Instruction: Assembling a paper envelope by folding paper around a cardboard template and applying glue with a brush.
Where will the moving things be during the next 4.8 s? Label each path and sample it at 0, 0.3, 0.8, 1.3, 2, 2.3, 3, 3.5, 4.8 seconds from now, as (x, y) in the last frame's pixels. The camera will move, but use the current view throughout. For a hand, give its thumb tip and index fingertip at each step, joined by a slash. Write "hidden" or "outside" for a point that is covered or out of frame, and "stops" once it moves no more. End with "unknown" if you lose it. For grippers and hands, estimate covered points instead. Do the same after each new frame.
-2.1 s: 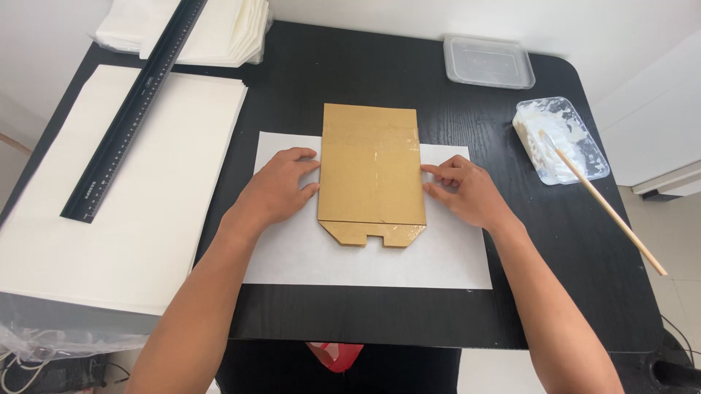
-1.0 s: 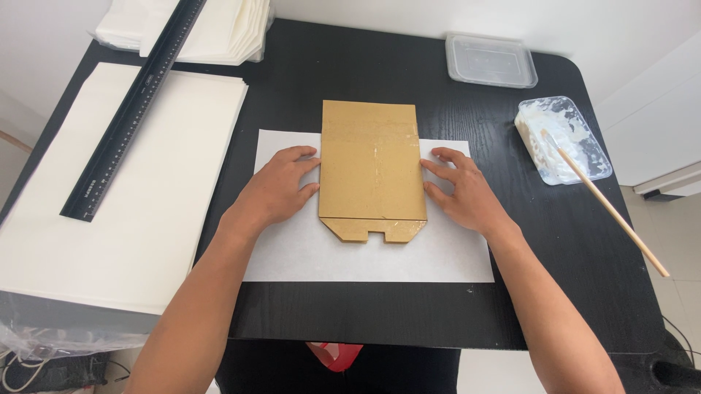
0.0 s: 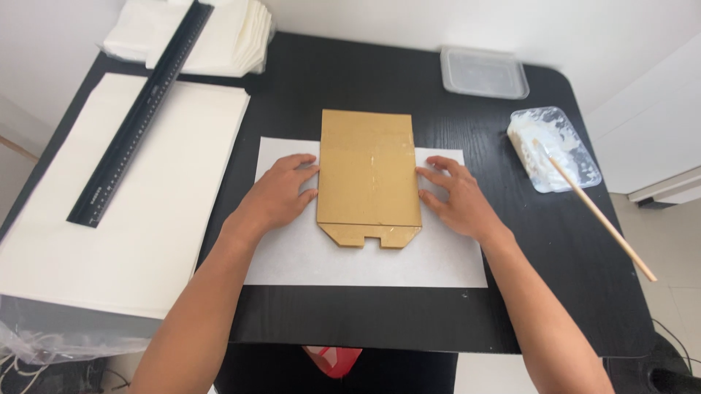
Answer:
white paper sheet: (364, 214) (364, 214) (364, 214) (364, 214) (364, 214) (364, 214) (365, 215) (393, 219) (374, 214)
left hand: (317, 190)/(317, 168) (315, 189)/(317, 167) (316, 187)/(317, 166) (316, 188)/(317, 167) (314, 188)/(316, 167) (309, 182)/(305, 151) (275, 176)/(271, 145) (348, 169)/(333, 152) (359, 192)/(374, 182)

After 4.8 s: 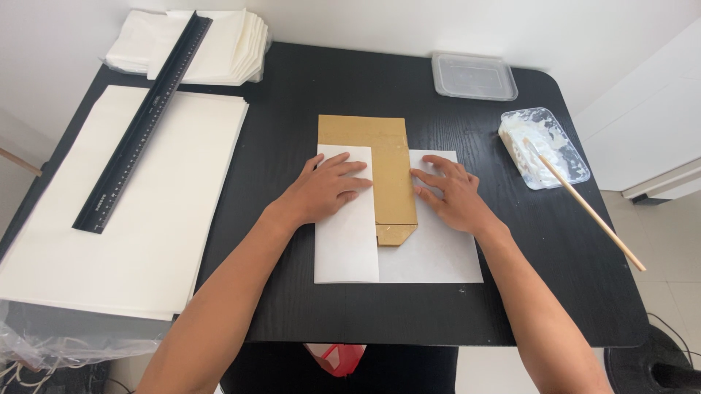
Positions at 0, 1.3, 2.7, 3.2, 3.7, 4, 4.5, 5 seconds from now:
left hand: (355, 194)/(370, 185) (359, 193)/(366, 178) (359, 195)/(366, 176) (361, 195)/(368, 170) (361, 195)/(368, 179) (363, 196)/(368, 170) (363, 194)/(356, 165) (365, 195)/(360, 169)
right hand: (416, 188)/(411, 173) (441, 170)/(444, 183) (382, 185)/(374, 172) (378, 185)/(368, 157) (374, 191)/(383, 159) (364, 195)/(369, 162) (388, 173)/(395, 141) (374, 186)/(376, 156)

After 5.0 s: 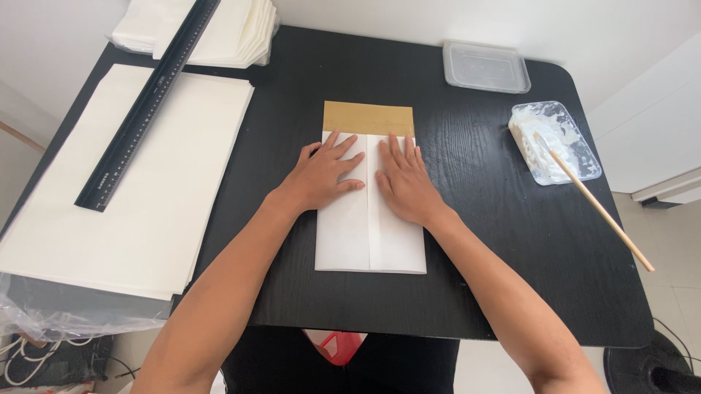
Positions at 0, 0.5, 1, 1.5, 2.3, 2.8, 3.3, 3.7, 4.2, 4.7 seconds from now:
brown cardboard template: (368, 119) (368, 119) (368, 119) (368, 119) (368, 119) (368, 119) (368, 119) (365, 119) (340, 129) (340, 129)
left hand: (367, 184)/(363, 157) (366, 181)/(367, 159) (362, 176)/(369, 148) (363, 177)/(370, 151) (306, 221)/(326, 205) (290, 260)/(319, 247) (314, 198)/(324, 189) (322, 195)/(341, 191) (337, 214)/(354, 207) (345, 195)/(374, 187)
right hand: (377, 175)/(380, 145) (383, 168)/(385, 137) (384, 169)/(387, 132) (370, 173)/(372, 146) unknown

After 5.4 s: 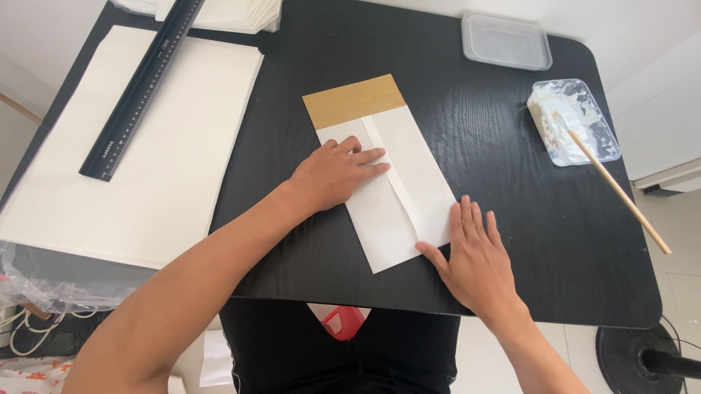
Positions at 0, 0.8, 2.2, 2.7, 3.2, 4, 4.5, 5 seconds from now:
brown cardboard template: (355, 103) (355, 103) (339, 157) (337, 165) stops
wooden glue brush: (611, 182) (611, 182) (658, 116) (663, 99) (654, 102) (656, 101) (635, 94) (524, 94)
left hand: (354, 169)/(381, 169) (350, 166)/(385, 148) (389, 156)/(377, 143) (390, 158)/(373, 141) (389, 161)/(371, 144) (389, 163)/(371, 145) (393, 164)/(372, 145) (393, 164)/(372, 151)
right hand: (416, 242)/(455, 209) (450, 266)/(469, 231) (659, 105)/(655, 108) (658, 94)/(650, 100) (633, 98)/(624, 103) (640, 95)/(630, 98) (663, 96)/(648, 108) (510, 83)/(508, 90)

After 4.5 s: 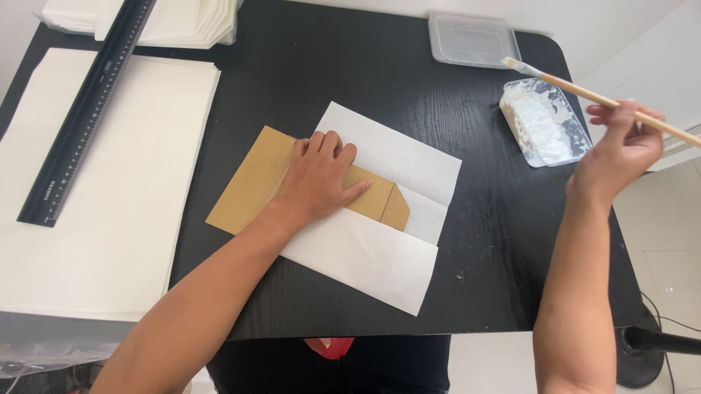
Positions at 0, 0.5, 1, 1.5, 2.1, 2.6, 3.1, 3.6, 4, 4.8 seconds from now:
wooden glue brush: (606, 102) (494, 108) (437, 115) (429, 117) (427, 119) (434, 120) (461, 113) (460, 116) (431, 119) (439, 122)
left hand: (367, 182)/(344, 163) (367, 182)/(344, 169) (369, 184)/(358, 151) (373, 186)/(364, 152) (374, 186)/(365, 151) (373, 186)/(365, 152) (369, 186)/(363, 158) (373, 191)/(348, 173) (372, 193)/(359, 160) (373, 193)/(362, 158)
right hand: (633, 101)/(620, 112) (480, 95)/(478, 102) (430, 103)/(427, 110) (420, 107)/(419, 112) (414, 109)/(414, 113) (421, 110)/(421, 114) (453, 100)/(447, 104) (446, 106)/(443, 108) (418, 111)/(415, 113) (425, 113)/(422, 116)

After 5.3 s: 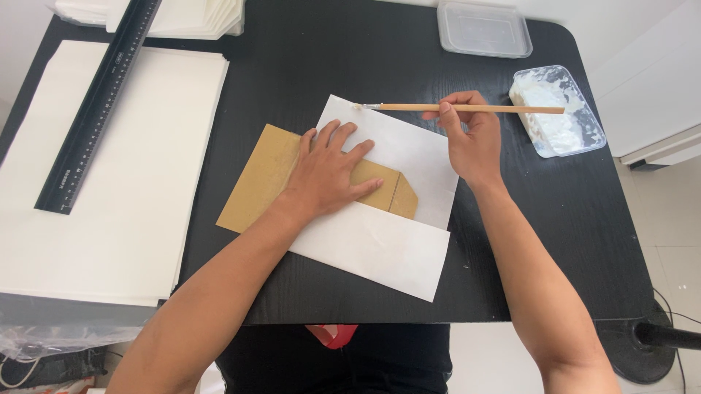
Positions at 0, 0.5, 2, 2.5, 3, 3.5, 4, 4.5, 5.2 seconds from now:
wooden glue brush: (459, 108) (472, 107) (501, 107) (508, 109) (514, 111) (521, 114) (529, 118) (540, 123) (556, 131)
right hand: (441, 101)/(438, 103) (452, 101)/(448, 103) (479, 107)/(473, 104) (484, 112)/(481, 105) (485, 114)/(479, 108) (498, 115)/(488, 114) (509, 114)/(497, 119) (523, 117)/(507, 123) (538, 129)/(520, 128)

